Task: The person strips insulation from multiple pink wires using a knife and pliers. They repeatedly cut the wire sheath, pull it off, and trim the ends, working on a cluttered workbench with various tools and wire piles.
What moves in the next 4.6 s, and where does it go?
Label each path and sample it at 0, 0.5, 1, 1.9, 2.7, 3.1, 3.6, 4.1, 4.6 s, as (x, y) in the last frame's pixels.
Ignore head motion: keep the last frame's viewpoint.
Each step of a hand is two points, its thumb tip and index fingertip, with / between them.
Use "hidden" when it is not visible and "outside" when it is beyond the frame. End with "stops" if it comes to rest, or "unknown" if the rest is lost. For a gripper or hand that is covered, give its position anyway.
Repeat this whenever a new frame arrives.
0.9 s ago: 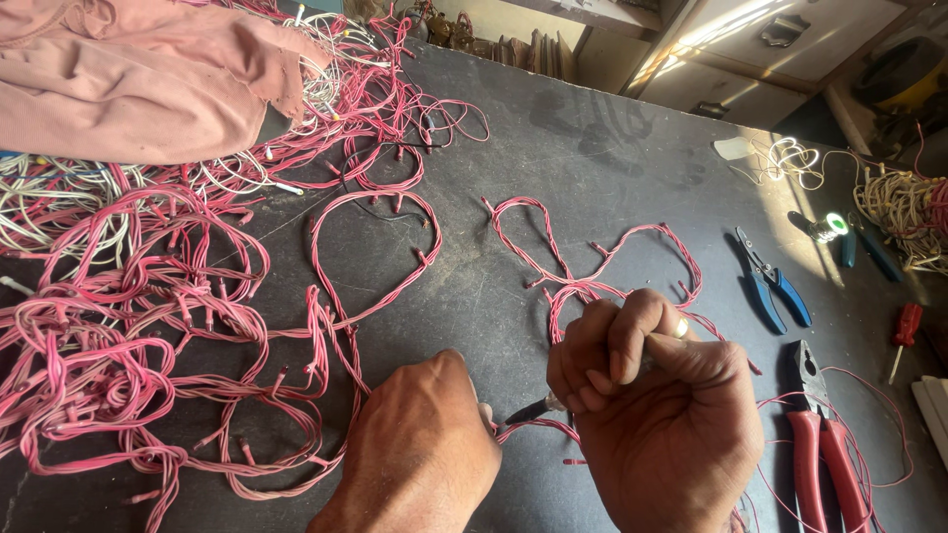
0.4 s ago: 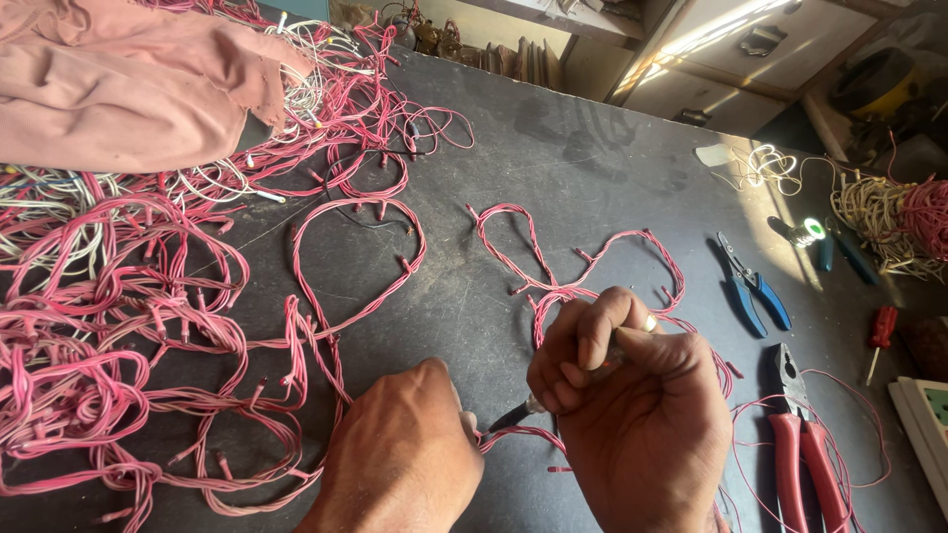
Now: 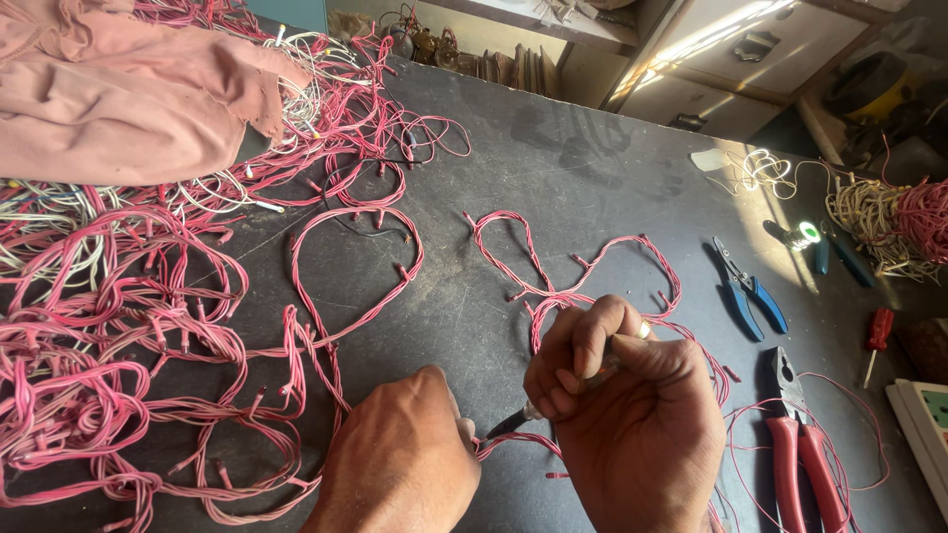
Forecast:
small black-tipped stripping knife: (536, 410) (555, 399) (579, 417) (557, 419) (537, 424) stops
right hand: (639, 338)/(599, 367) (693, 339)/(641, 365) (522, 444)/(523, 419) (687, 343)/(634, 360) (650, 348)/(606, 371) (651, 348)/(607, 371) (638, 348)/(596, 365) stops

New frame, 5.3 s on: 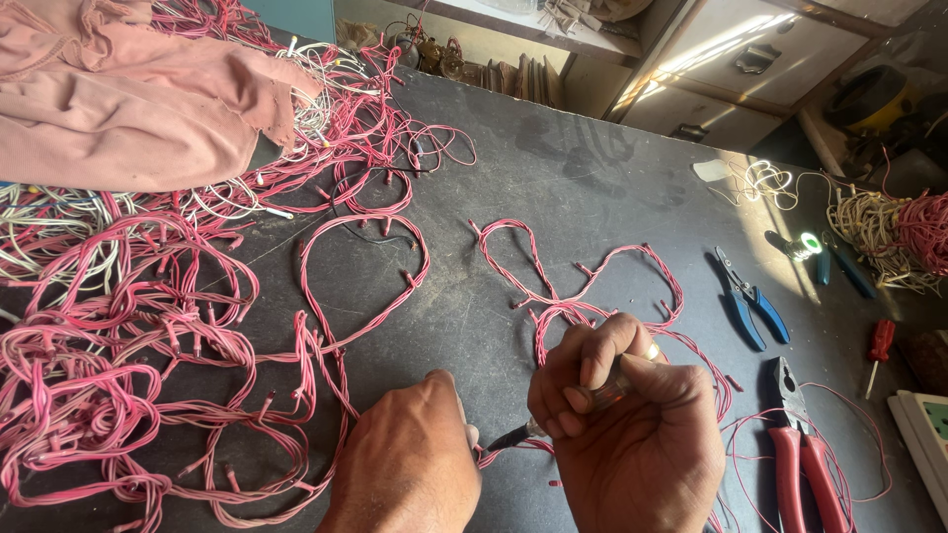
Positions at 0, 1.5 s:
small black-tipped stripping knife: (538, 428) (617, 405)
twisted pink wire strand: (493, 455) (494, 432)
left hand: (455, 445)/(433, 429) (418, 315)/(407, 312)
right hand: (646, 360)/(601, 377) (565, 420)/(554, 403)

